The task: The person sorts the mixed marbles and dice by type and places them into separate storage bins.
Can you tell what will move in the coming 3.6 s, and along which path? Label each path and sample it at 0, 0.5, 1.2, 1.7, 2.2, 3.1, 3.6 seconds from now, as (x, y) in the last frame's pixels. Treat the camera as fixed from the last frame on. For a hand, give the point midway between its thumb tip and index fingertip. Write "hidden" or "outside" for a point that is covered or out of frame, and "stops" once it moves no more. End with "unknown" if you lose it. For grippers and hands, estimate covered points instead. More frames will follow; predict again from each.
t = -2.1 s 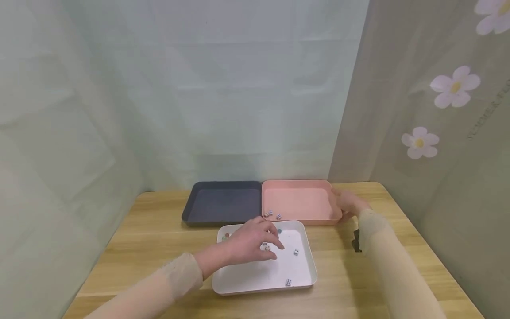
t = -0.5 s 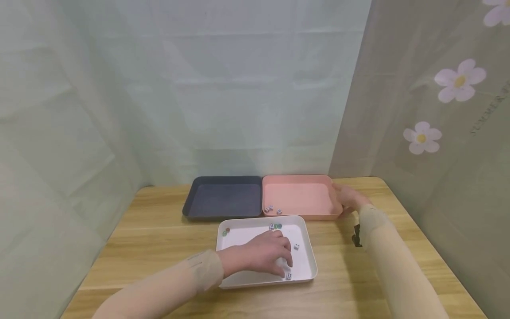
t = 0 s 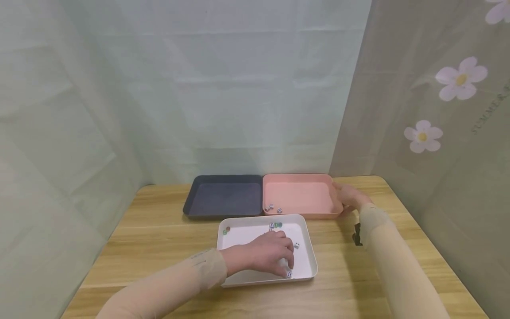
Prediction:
small white die: (288, 275) (288, 275) (291, 270) (291, 270) (291, 257) (285, 223) (285, 209)
left hand: (279, 274) (280, 274) (281, 268) (281, 270) (281, 257) (274, 224) (273, 211)

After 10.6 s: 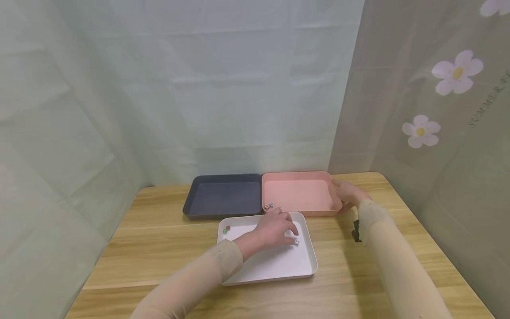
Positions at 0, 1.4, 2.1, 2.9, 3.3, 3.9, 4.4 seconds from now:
small white die: (296, 243) (297, 243) (294, 229) (287, 214) (285, 207) (282, 192) (277, 188)

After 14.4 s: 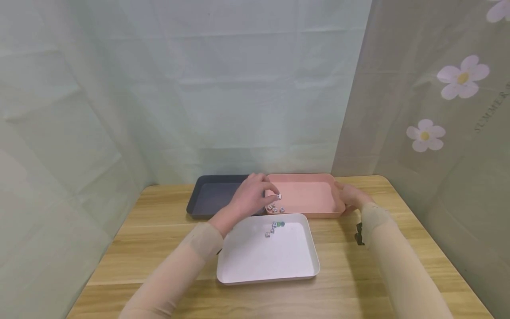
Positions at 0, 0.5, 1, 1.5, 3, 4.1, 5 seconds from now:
small white die: (280, 196) (282, 190) (279, 190) (277, 197) (282, 206) stops
left hand: (269, 198) (272, 191) (270, 191) (268, 198) (265, 193) (252, 204) (256, 226)

